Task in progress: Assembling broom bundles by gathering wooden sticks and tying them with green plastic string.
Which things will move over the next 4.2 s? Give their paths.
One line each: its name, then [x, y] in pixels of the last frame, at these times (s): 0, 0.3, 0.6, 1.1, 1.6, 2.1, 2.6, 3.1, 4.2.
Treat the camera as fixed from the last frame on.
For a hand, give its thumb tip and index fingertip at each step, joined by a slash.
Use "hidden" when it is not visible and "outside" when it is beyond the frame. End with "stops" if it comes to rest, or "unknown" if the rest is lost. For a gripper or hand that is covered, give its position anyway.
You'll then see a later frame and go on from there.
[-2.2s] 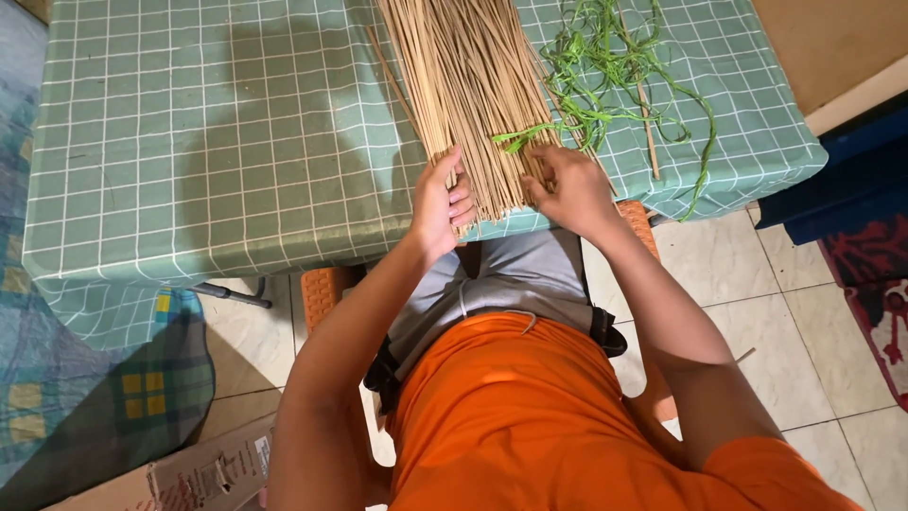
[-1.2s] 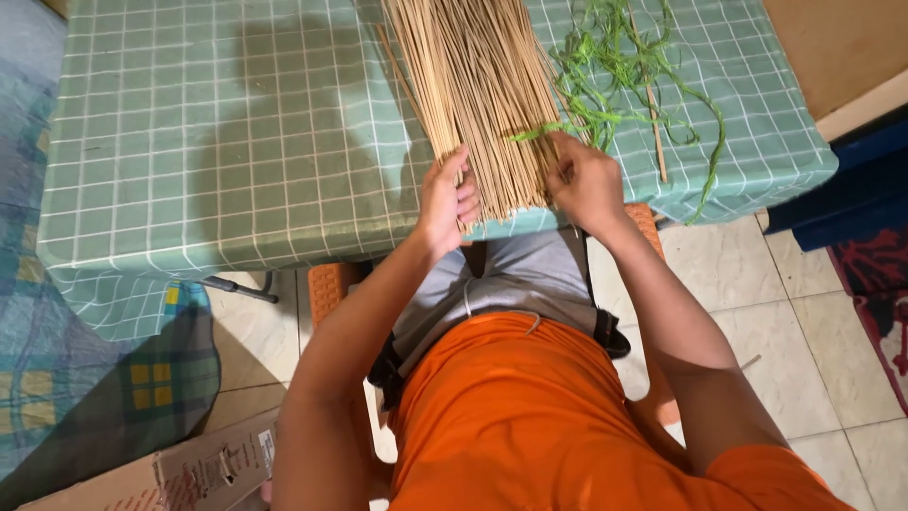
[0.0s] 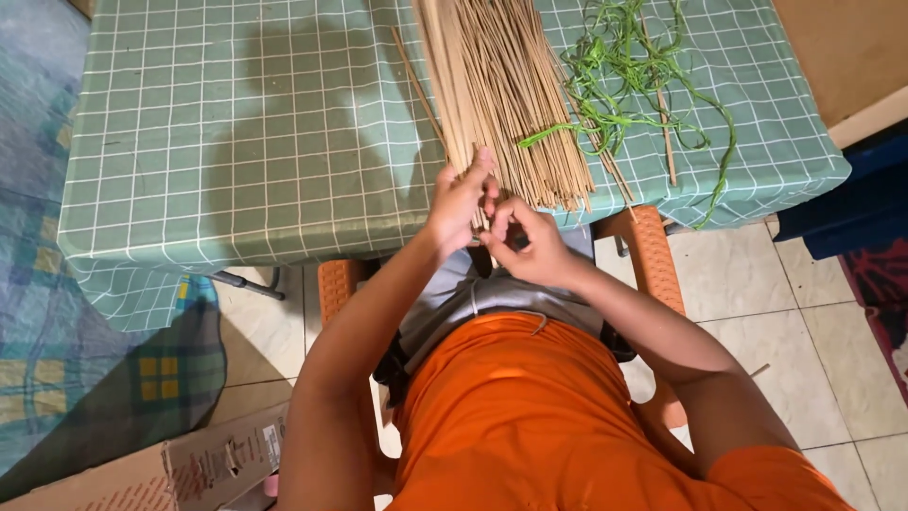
bundle of thin wooden sticks: [451, 85] [433, 82] [434, 90] [442, 97] [445, 93] [439, 78] [429, 85] [402, 60] [408, 79]
left hand: [487, 144]/[494, 167] [458, 127]/[461, 171] [477, 138]/[465, 180] [479, 137]/[470, 177] [482, 137]/[471, 180] [478, 141]/[478, 158] [472, 139]/[475, 167] [447, 117]/[448, 149] [457, 134]/[466, 156]
right hand: [483, 238]/[496, 232] [479, 255]/[493, 248] [476, 246]/[492, 238] [528, 184]/[545, 173] [552, 177]/[549, 162] [527, 198]/[529, 199] [481, 245]/[481, 246] [499, 237]/[489, 213] [487, 244]/[491, 249]

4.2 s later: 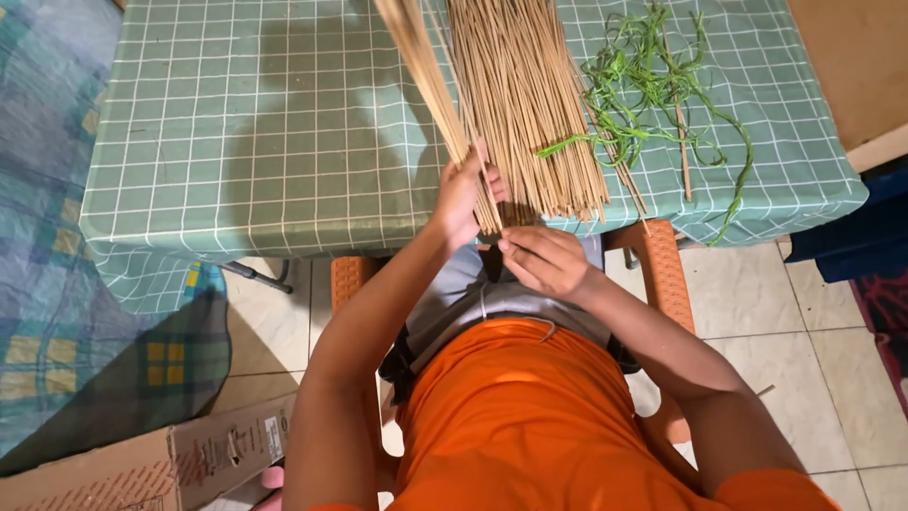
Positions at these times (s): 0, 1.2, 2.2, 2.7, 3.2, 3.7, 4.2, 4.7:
bundle of thin wooden sticks: [433, 85] [438, 81] [469, 93] [450, 84] [469, 78] [446, 64] [447, 65] [467, 71]
left hand: [477, 141]/[485, 163] [480, 134]/[470, 169] [493, 142]/[497, 159] [467, 137]/[479, 154] [499, 152]/[499, 170] [481, 141]/[480, 165] [482, 139]/[479, 166] [492, 144]/[490, 172]
right hand: [501, 251]/[504, 256] [518, 221]/[514, 219] [544, 214]/[547, 215] [497, 250]/[497, 247] [500, 251]/[516, 235] [523, 238]/[517, 225] [532, 218]/[525, 213] [537, 209]/[534, 207]

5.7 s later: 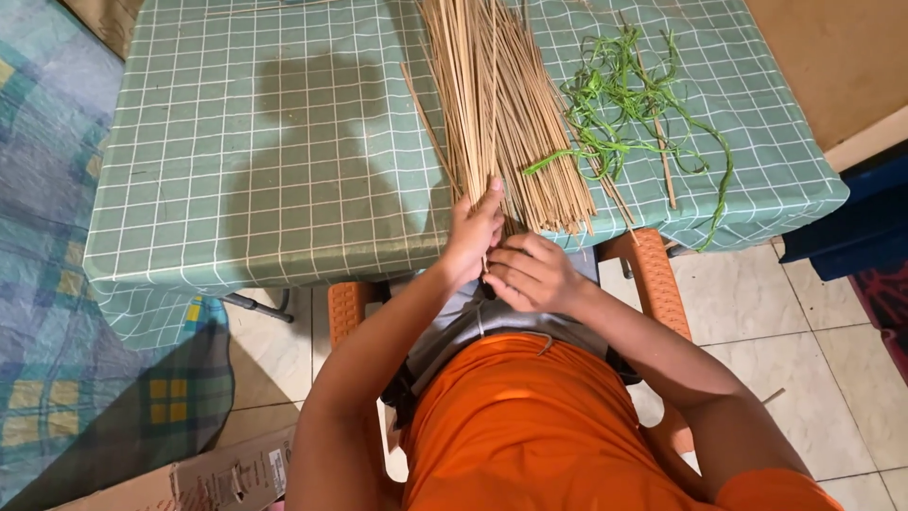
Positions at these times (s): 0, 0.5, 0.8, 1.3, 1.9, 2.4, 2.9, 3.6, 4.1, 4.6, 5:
bundle of thin wooden sticks: [468, 111] [463, 114] [465, 118] [466, 119] [451, 118] [445, 116] [445, 117] [456, 119] [400, 103] [409, 107] [406, 111]
left hand: [496, 182]/[501, 194] [485, 174]/[492, 205] [491, 172]/[490, 206] [503, 181]/[497, 214] [481, 166]/[478, 198] [481, 167]/[483, 188] [480, 169]/[491, 192] [493, 174]/[484, 208] [448, 153]/[444, 181] [448, 146]/[452, 183] [446, 149]/[466, 182]
right hand: [488, 280]/[494, 272] [508, 256]/[514, 240] [491, 285]/[505, 243] [507, 275]/[512, 222] [530, 226]/[520, 223] [539, 223]/[536, 219] [501, 268]/[505, 271] [487, 273]/[497, 257] [490, 212]/[484, 211] [501, 198]/[508, 200] [494, 255]/[491, 253]

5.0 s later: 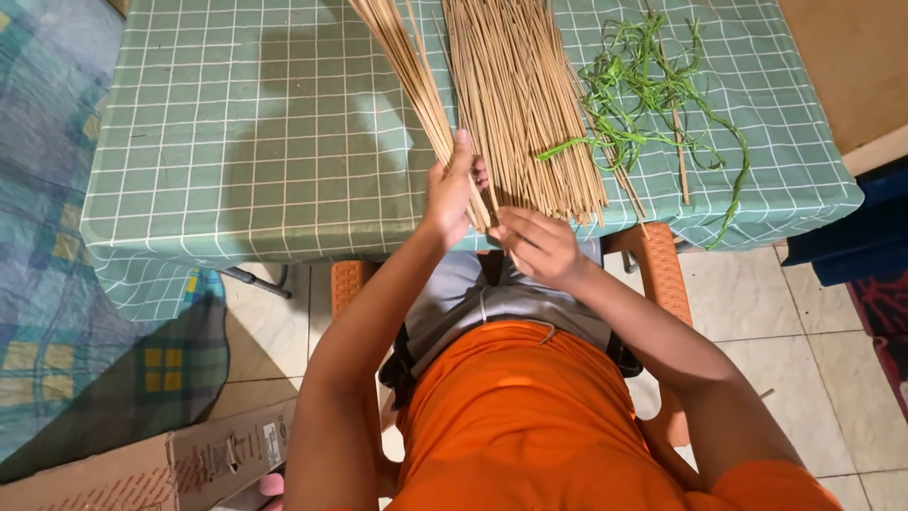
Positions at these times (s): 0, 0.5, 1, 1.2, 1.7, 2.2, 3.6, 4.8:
bundle of thin wooden sticks: [418, 85] [418, 89] [461, 96] [453, 91] [516, 62] [354, 43] [352, 152] [326, 135]
left hand: [458, 128]/[476, 164] [453, 135]/[456, 149] [489, 146]/[485, 187] [494, 147]/[486, 183] [529, 189]/[524, 211] [466, 161]/[471, 123] [497, 176]/[504, 179] [452, 158]/[454, 160]
right hand: [501, 241]/[497, 239] [489, 262]/[492, 250] [488, 252]/[502, 215] [502, 226]/[516, 190] [471, 83]/[467, 84] [481, 154]/[471, 106] [510, 201]/[525, 183] [590, 140]/[572, 126]

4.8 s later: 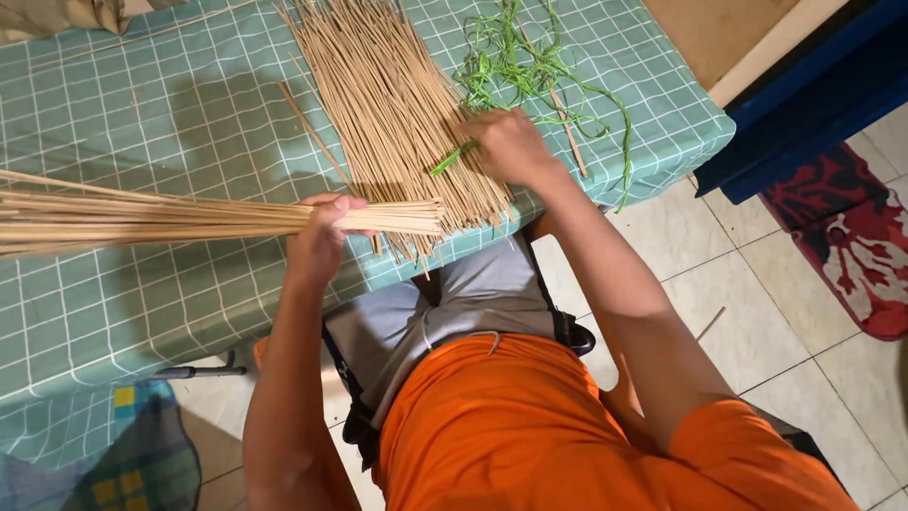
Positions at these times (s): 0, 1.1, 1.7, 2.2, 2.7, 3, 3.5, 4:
bundle of thin wooden sticks: [199, 219] [212, 252] [212, 256] [213, 251] [193, 272] [181, 262] [176, 274] [165, 286]
green plastic string: [465, 146] [395, 191] [385, 197] [389, 212] [391, 209] [412, 212] [386, 212] [406, 210]
left hand: [346, 201]/[351, 202] [372, 199]/[383, 197] [348, 186]/[364, 185] [352, 197]/[374, 201] [346, 212]/[374, 216] [371, 222]/[392, 218] [333, 228]/[351, 231] [360, 225]/[388, 217]
right hand: [481, 144]/[459, 134] [415, 181]/[411, 177] [409, 217]/[395, 212] [400, 192]/[407, 196] [449, 197]/[442, 198] [425, 127]/[392, 146] [413, 131]/[406, 145] [422, 151]/[421, 158]

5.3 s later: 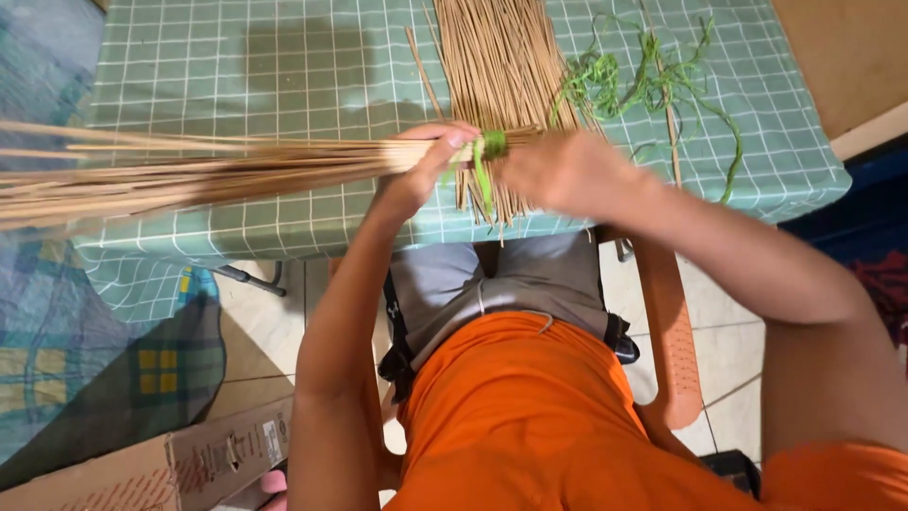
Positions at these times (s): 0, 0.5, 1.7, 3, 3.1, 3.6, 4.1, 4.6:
bundle of thin wooden sticks: [277, 166] [293, 147] [276, 145] [292, 144] [291, 137] [299, 137] [297, 135] [292, 137]
green plastic string: [491, 146] [507, 177] [490, 155] [518, 184] [517, 185] [509, 173] [498, 168] [503, 163]
left hand: [463, 143]/[478, 143] [481, 166]/[491, 166] [450, 129]/[460, 132] [494, 178]/[503, 156] [495, 176]/[498, 149] [485, 155]/[468, 150] [485, 158]/[484, 144] [498, 167]/[491, 159]
right hand: [514, 160]/[516, 174] [514, 181]/[527, 184] [509, 172]/[503, 175] [542, 125]/[542, 119] [542, 127]/[539, 122] [520, 163]/[538, 145] [510, 166]/[510, 160] [496, 161]/[502, 138]

